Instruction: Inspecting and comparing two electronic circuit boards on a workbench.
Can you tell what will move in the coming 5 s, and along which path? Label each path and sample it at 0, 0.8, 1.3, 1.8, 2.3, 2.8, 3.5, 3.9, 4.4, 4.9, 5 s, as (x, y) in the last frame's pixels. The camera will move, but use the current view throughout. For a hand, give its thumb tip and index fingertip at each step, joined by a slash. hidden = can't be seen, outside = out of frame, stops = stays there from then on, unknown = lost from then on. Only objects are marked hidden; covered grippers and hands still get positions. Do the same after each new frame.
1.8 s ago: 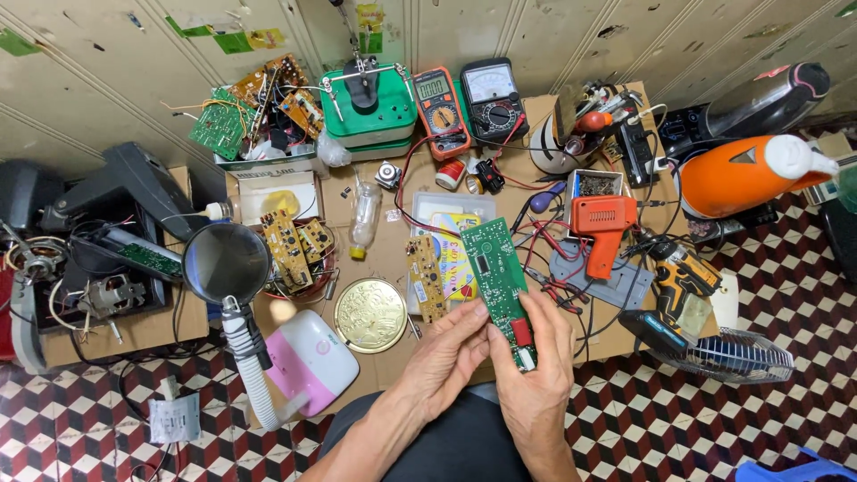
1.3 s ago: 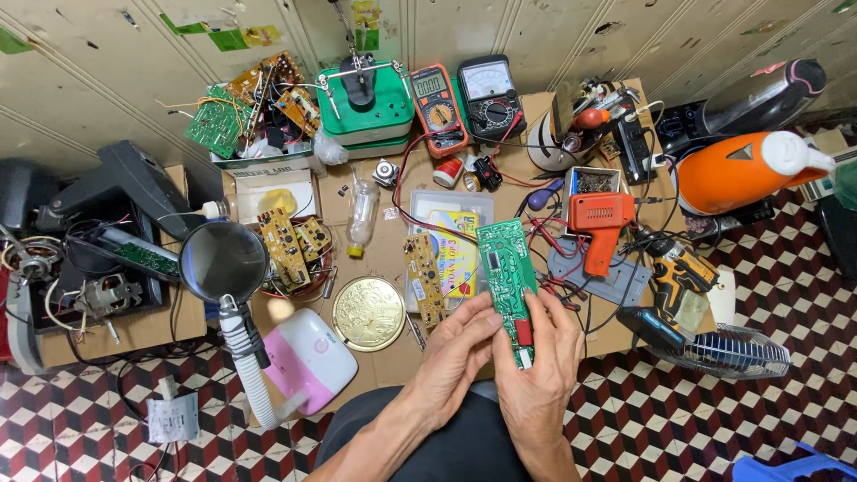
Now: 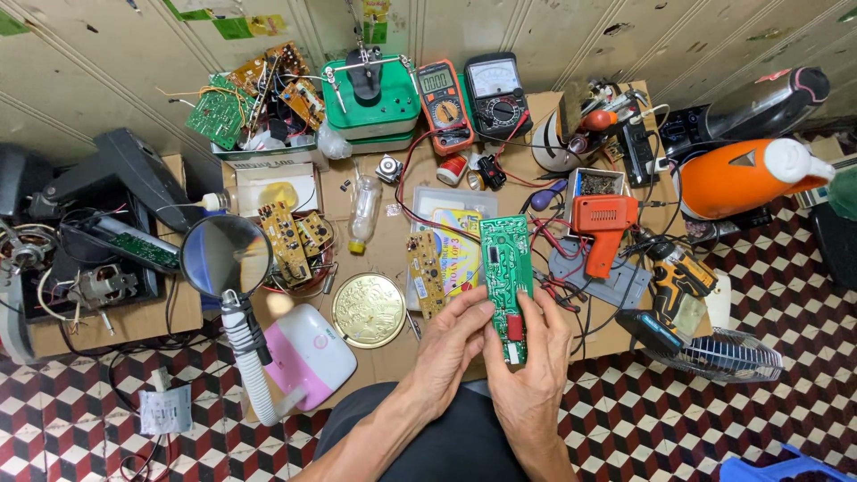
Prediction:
right hand: (489, 330)/(525, 293) (485, 333)/(522, 295) (484, 334)/(521, 295) (484, 332)/(521, 292) (490, 329)/(512, 297) (539, 322)/(523, 296) stops

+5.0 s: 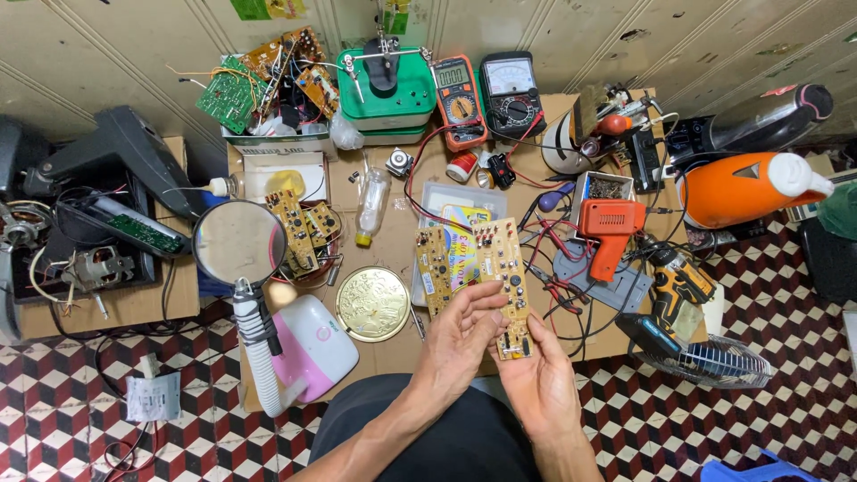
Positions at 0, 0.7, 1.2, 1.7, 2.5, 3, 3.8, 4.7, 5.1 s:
right hand: (537, 318)/(515, 297) (536, 319)/(517, 300) (505, 329)/(524, 299) (499, 330)/(528, 301) (497, 330)/(527, 302) stops

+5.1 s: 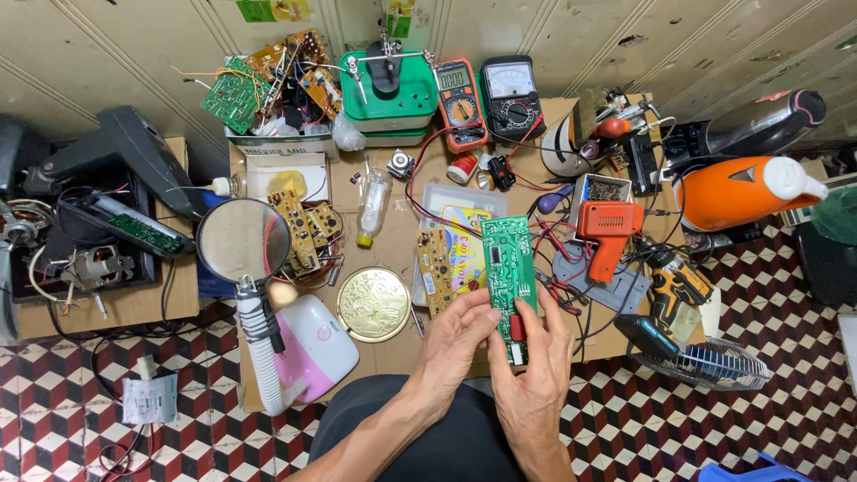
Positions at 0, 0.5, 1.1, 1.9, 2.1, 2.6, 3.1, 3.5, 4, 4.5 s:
right hand: (495, 334)/(522, 300) (502, 333)/(516, 298) (513, 328)/(514, 301) (495, 333)/(534, 297) (496, 333)/(533, 298) (496, 335)/(531, 300) (511, 332)/(521, 304) (525, 328)/(520, 307) (534, 322)/(518, 301) (535, 320)/(515, 301)

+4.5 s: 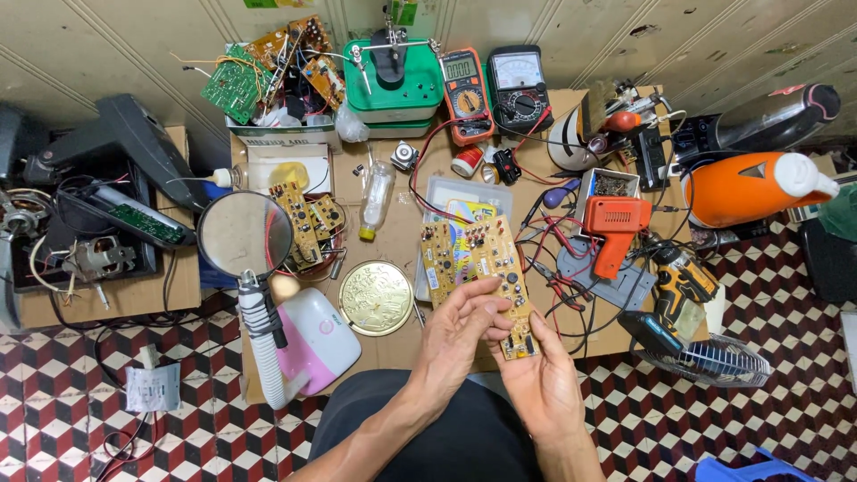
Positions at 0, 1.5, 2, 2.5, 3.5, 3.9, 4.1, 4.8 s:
green and tan circuit board with red capacitor: (502, 288) (518, 283) (519, 283) (516, 283) (441, 269) (368, 256) (360, 266) (380, 272)
left hand: (491, 304)/(497, 284) (496, 305)/(507, 293) (497, 306)/(505, 293) (495, 304)/(505, 294) (431, 288)/(434, 280) (364, 276)/(366, 266) (358, 285)/(359, 272) (374, 288)/(374, 282)
right hand: (538, 315)/(517, 296) (501, 328)/(541, 294) (501, 328)/(542, 294) (498, 329)/(539, 294) (454, 329)/(484, 278) (503, 288)/(502, 281) (487, 280)/(487, 275) (479, 250)/(489, 241)

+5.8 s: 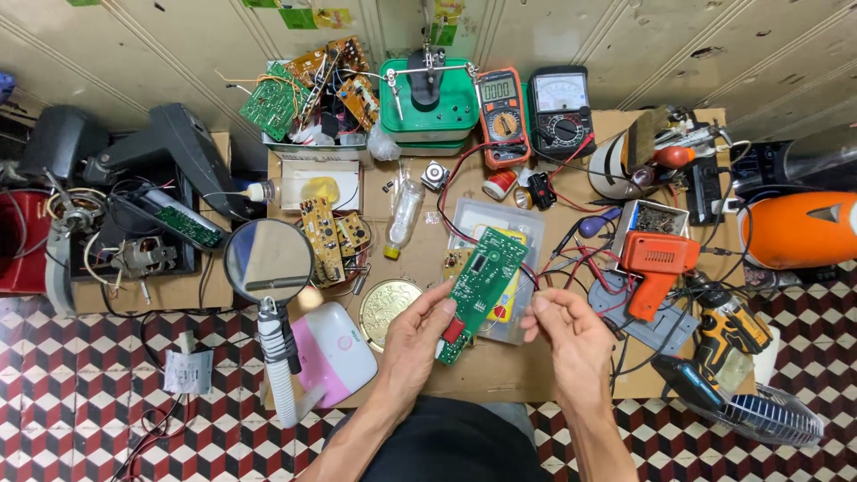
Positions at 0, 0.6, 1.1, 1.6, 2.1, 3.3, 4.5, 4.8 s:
green and tan circuit board with red capacitor: (477, 292) (495, 333) (493, 342) (495, 342) (500, 340) (513, 342) (512, 335) (511, 331)
left hand: (450, 306)/(460, 285) (471, 349)/(482, 341) (473, 364)/(480, 351) (474, 365)/(480, 357) (470, 354)/(481, 351) (486, 368)/(494, 359) (494, 375)/(498, 359) (495, 376)/(495, 361)
right hand: (542, 302)/(535, 296) (499, 351)/(503, 329) (496, 356)/(504, 343) (504, 356)/(504, 342) (494, 366)/(497, 350) (521, 369)/(508, 360) (524, 369)/(515, 364) (527, 370)/(519, 367)

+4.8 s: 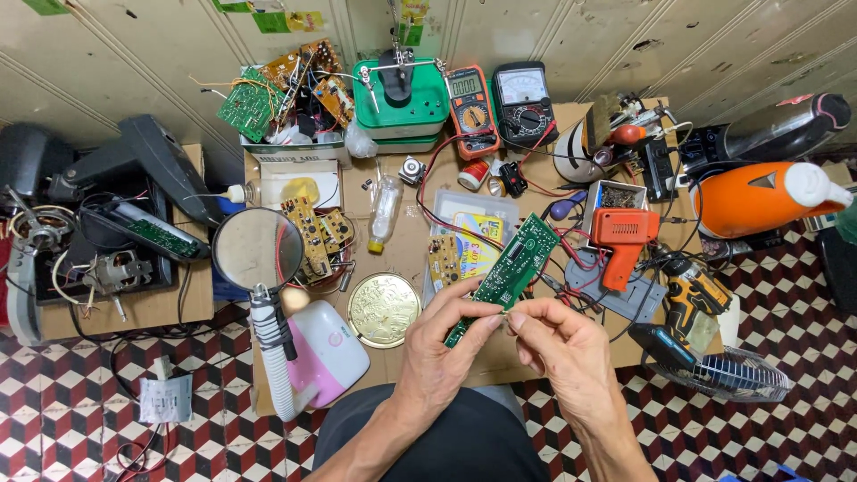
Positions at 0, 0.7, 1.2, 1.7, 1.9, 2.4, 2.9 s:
green and tan circuit board with red capacitor: (502, 283) (504, 281) (508, 288) (508, 289) (507, 288) (421, 283) (486, 232)
left hand: (493, 322)/(491, 308) (494, 324)/(492, 310) (492, 323)/(493, 312) (492, 321)/(493, 314) (492, 321)/(493, 315) (420, 299)/(413, 276) (482, 246)/(476, 231)
right hand: (519, 318)/(511, 319) (519, 319)/(511, 319) (519, 320)/(511, 319) (518, 318)/(509, 319) (516, 318)/(509, 318) (532, 307)/(527, 308) (556, 297)/(550, 303)

